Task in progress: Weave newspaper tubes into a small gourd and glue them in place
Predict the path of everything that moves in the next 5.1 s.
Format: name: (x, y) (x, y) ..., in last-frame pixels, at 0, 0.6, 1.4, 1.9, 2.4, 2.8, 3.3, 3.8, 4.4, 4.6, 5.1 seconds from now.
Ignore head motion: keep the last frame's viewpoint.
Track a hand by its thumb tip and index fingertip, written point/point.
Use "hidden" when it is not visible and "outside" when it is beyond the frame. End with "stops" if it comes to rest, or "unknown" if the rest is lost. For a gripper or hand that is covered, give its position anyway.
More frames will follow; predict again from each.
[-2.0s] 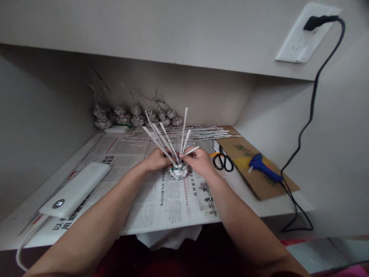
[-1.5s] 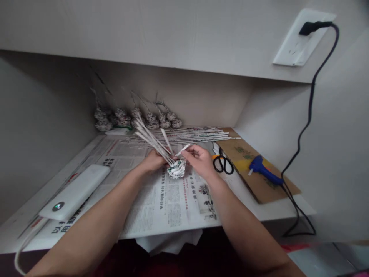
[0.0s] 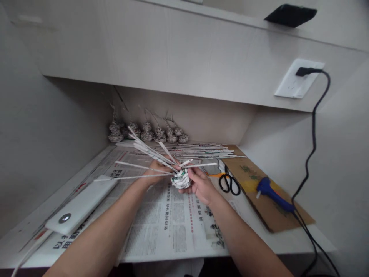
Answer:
woven newspaper gourd with protruding tubes: (181, 178) (182, 183) (182, 185) (182, 185) (184, 188) stops
left hand: (180, 169)/(179, 167) (182, 175)/(182, 174) (185, 175)/(184, 173) (183, 174)/(183, 175) (188, 176)/(185, 177) (188, 178)/(188, 179) (186, 179)/(190, 180) (187, 179)/(188, 177) (188, 181)/(185, 177) stops
right hand: (189, 169)/(185, 167) (185, 174)/(185, 173) (186, 173)/(186, 175) (188, 171)/(189, 173) (189, 170)/(192, 175) (191, 170)/(193, 173) (190, 170)/(193, 172) (191, 178)/(191, 173) (189, 179)/(190, 172) (189, 179)/(188, 171) (193, 181)/(190, 176)

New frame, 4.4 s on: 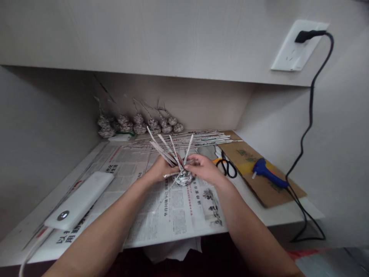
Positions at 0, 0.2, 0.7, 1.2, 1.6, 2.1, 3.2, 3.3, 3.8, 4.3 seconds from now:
left hand: (184, 169)/(181, 165) (184, 170)/(181, 164) (183, 167)/(181, 165) (186, 170)/(181, 166) (186, 169)/(182, 165) (185, 170)/(182, 166) (182, 170)/(180, 167) (182, 171)/(181, 169) (182, 168)/(180, 168) (178, 164)/(178, 163)
right hand: (185, 167)/(186, 160) (185, 167)/(184, 160) (189, 168)/(186, 164) (186, 168)/(187, 169) (187, 169)/(187, 169) (185, 170)/(186, 170) (183, 163)/(182, 165) (182, 163)/(180, 166) (187, 163)/(189, 167) (188, 160)/(185, 158)

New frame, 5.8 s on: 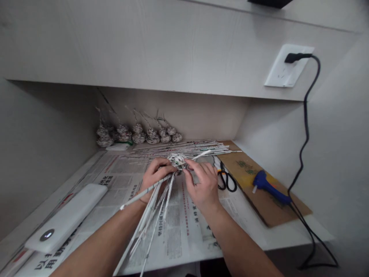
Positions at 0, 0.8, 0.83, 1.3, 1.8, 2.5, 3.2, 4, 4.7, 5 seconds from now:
woven newspaper gourd with protruding tubes: (178, 163) (179, 166) (180, 167) (177, 178) (176, 181) (176, 183) (179, 184) (179, 187) stops
left hand: (173, 174)/(177, 170) (174, 175)/(179, 176) (174, 174)/(178, 175) (175, 172)/(174, 169) (177, 173)/(177, 170) (176, 188)/(179, 174) (178, 178)/(177, 175) stops
right hand: (187, 170)/(185, 161) (185, 174)/(183, 177) (185, 174)/(183, 176) (181, 177)/(178, 171) (180, 177)/(180, 175) (181, 179)/(180, 175) (180, 174)/(182, 177) (184, 172)/(184, 172) (196, 164)/(194, 172) (184, 178)/(179, 175)

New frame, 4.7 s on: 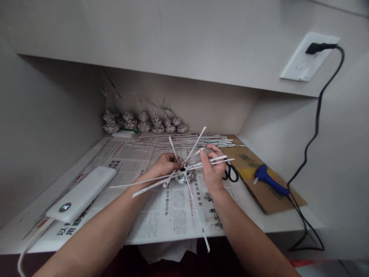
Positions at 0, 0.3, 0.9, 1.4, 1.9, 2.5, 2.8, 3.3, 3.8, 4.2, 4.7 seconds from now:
right hand: (203, 152)/(201, 161) (189, 166)/(185, 163) (191, 160)/(188, 162) (191, 159)/(189, 162) (189, 160)/(187, 160) (198, 153)/(198, 158) (197, 157)/(197, 164) (187, 162)/(188, 161) (188, 162)/(188, 162) (192, 160)/(192, 160) (191, 159)/(193, 162)

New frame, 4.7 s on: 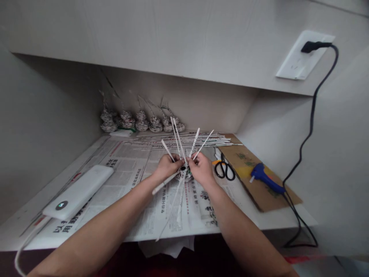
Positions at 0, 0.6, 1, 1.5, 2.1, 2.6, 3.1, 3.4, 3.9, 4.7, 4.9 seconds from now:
left hand: (186, 161)/(182, 165) (188, 164)/(187, 162) (186, 166)/(188, 166) (184, 165)/(185, 164) (183, 164)/(186, 164) (183, 161)/(186, 160) (187, 165)/(183, 157) (186, 165)/(183, 163) (182, 160)/(178, 160) stops
right hand: (187, 158)/(190, 161) (190, 156)/(191, 158) (190, 155)/(189, 157) (195, 161)/(192, 160) (190, 162)/(188, 154) (188, 159)/(187, 154) (188, 158)/(186, 153) (188, 155)/(184, 151) (196, 149)/(192, 151) (187, 159)/(188, 161) (186, 159)/(186, 161)

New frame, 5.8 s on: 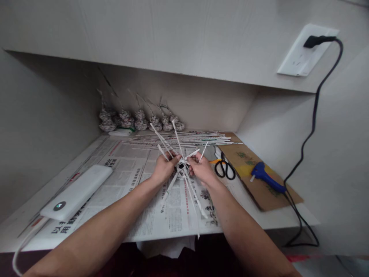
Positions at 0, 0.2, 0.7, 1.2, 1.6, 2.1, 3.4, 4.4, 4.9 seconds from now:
right hand: (186, 157)/(188, 159) (184, 159)/(186, 161) (184, 159)/(186, 161) (184, 158)/(189, 161) (189, 154)/(190, 156) (186, 163)/(185, 154) (181, 163)/(181, 158) (183, 163)/(180, 163) (186, 158)/(185, 157)

